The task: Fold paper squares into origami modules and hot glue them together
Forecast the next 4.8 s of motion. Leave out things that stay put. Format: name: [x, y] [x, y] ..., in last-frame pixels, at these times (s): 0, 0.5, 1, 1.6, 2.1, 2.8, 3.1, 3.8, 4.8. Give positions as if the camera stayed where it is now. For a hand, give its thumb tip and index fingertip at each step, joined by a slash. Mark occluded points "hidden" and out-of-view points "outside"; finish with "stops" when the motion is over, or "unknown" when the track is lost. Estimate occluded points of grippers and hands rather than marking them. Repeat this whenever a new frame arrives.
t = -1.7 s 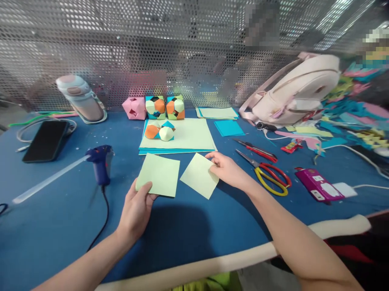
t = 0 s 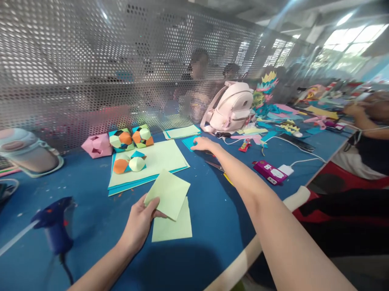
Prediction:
small stack of light green paper squares: [168, 193] [169, 194] [151, 182] [163, 181] [182, 160] [198, 142] stops
single light green paper square: [173, 226] [173, 226] [173, 226] [173, 226] [173, 226] [173, 226] [178, 222] [180, 226] [153, 231]
blue paper square: [192, 143] [191, 143] [188, 198] [195, 200] [195, 200] [198, 197] [197, 198] [193, 198] [200, 196]
left hand: [161, 196]/[162, 191] [163, 196]/[164, 193] [149, 189]/[145, 190] [161, 194]/[159, 193] [164, 196]/[165, 197] [170, 201]/[169, 201] [175, 208]/[172, 198] [160, 206]/[162, 198] [151, 201]/[152, 196]
right hand: [193, 147]/[194, 144] [193, 145]/[194, 141] [206, 198]/[188, 198] [176, 176]/[174, 177] unknown

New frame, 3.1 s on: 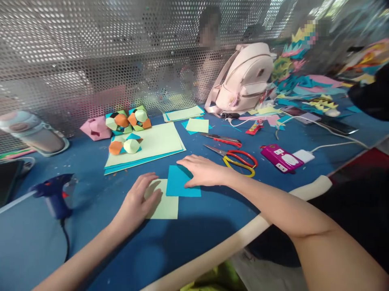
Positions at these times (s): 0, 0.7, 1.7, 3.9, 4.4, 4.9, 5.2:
single light green paper square: [164, 203] [165, 206] [128, 209] [119, 203] stops
blue paper square: [182, 181] [176, 180] [185, 179] [189, 169] [188, 178] [185, 175] [184, 174]
left hand: [161, 189]/[160, 180] [146, 186]/[151, 179] [136, 181]/[140, 177] [157, 169]/[151, 163] unknown
right hand: [186, 187]/[176, 165] [184, 200]/[172, 177] [187, 187]/[176, 172] [179, 157]/[185, 158] [175, 166]/[182, 163] [177, 163]/[177, 161] [181, 156]/[180, 157]

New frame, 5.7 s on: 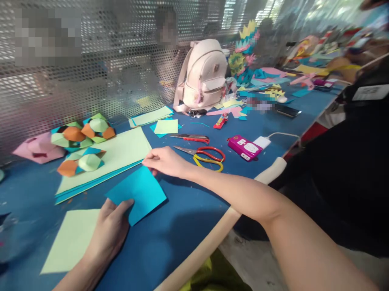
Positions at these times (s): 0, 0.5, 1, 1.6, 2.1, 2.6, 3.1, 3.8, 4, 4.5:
blue paper square: [137, 194] [140, 195] [150, 196] [160, 194] [156, 207] [151, 212] stops
left hand: [139, 196]/[129, 199] [135, 197]/[133, 186] [127, 193]/[133, 185] [139, 199]/[143, 199] [133, 201]/[141, 198] [129, 202]/[139, 201] [127, 202]/[136, 202] stops
right hand: [143, 163]/[146, 166] [141, 157]/[142, 159] [153, 178]/[157, 177] [156, 177]/[156, 174] [158, 193]/[154, 196] [157, 212]/[152, 214] [156, 219]/[154, 219] [157, 221]/[155, 222] stops

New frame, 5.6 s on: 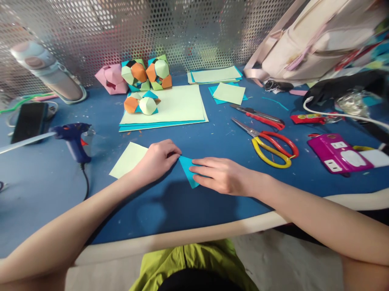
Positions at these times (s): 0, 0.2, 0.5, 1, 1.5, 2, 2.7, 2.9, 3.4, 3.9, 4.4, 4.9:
left hand: [177, 154]/[181, 158] [178, 155]/[182, 159] [177, 155]/[182, 159] [178, 155]/[182, 160] [178, 155]/[183, 159] [184, 156]/[187, 159] [190, 196]/[195, 202] [194, 198]/[197, 200] [197, 200]/[200, 196] [198, 206]/[197, 202] stops
right hand: [199, 181]/[197, 180] [199, 180]/[197, 180] [198, 180]/[198, 181] [199, 178]/[200, 180] [199, 179]/[200, 180] [200, 179]/[201, 180] [198, 180]/[200, 180] [202, 175]/[200, 175] [228, 173]/[213, 167] [192, 178]/[176, 169] [197, 191]/[183, 169] [188, 193]/[174, 161]

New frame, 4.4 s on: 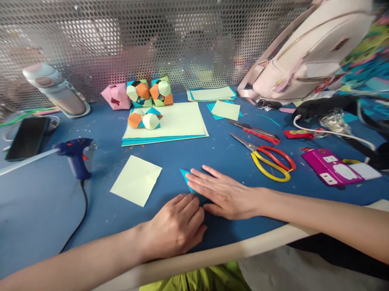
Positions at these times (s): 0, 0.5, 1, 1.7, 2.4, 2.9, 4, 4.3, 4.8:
blue paper square: [196, 183] [198, 186] [203, 185] [198, 187] [202, 185] [200, 190] [198, 178] [202, 175] [199, 187]
left hand: [205, 225]/[203, 219] [203, 224]/[201, 221] [205, 224]/[201, 220] [203, 223]/[200, 222] [204, 223]/[201, 221] [202, 223]/[198, 223] [188, 199]/[195, 185] [184, 184]/[177, 160] [194, 186]/[184, 152]
right hand: [202, 208]/[188, 185] [194, 211]/[178, 176] [240, 228]/[224, 185] [198, 208]/[180, 180] [241, 235]/[218, 189] [202, 222]/[181, 184] [214, 178]/[208, 177] [222, 177]/[215, 180] [211, 186]/[208, 178]

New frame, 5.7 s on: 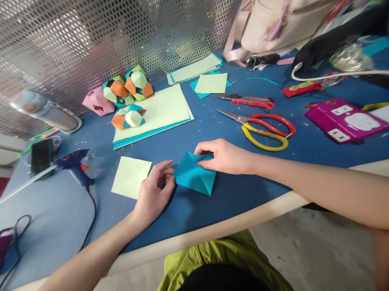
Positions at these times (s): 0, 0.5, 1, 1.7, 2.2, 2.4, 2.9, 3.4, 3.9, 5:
blue paper square: [196, 174] [193, 184] [192, 185] [189, 185] [188, 185] stops
left hand: [173, 176]/[172, 163] [170, 190]/[178, 181] [187, 206]/[184, 191] [182, 201]/[180, 189] [180, 199]/[179, 188] [179, 198]/[177, 188] [177, 198]/[175, 187] [181, 196]/[175, 189] stops
right hand: [199, 163]/[197, 162] [201, 169]/[199, 173] [201, 179]/[190, 180] [197, 187]/[188, 184] [199, 188]/[190, 187] [199, 189]/[191, 188] [199, 191]/[192, 190] [200, 194]/[194, 191] [199, 196]/[191, 193] [200, 199]/[194, 196]

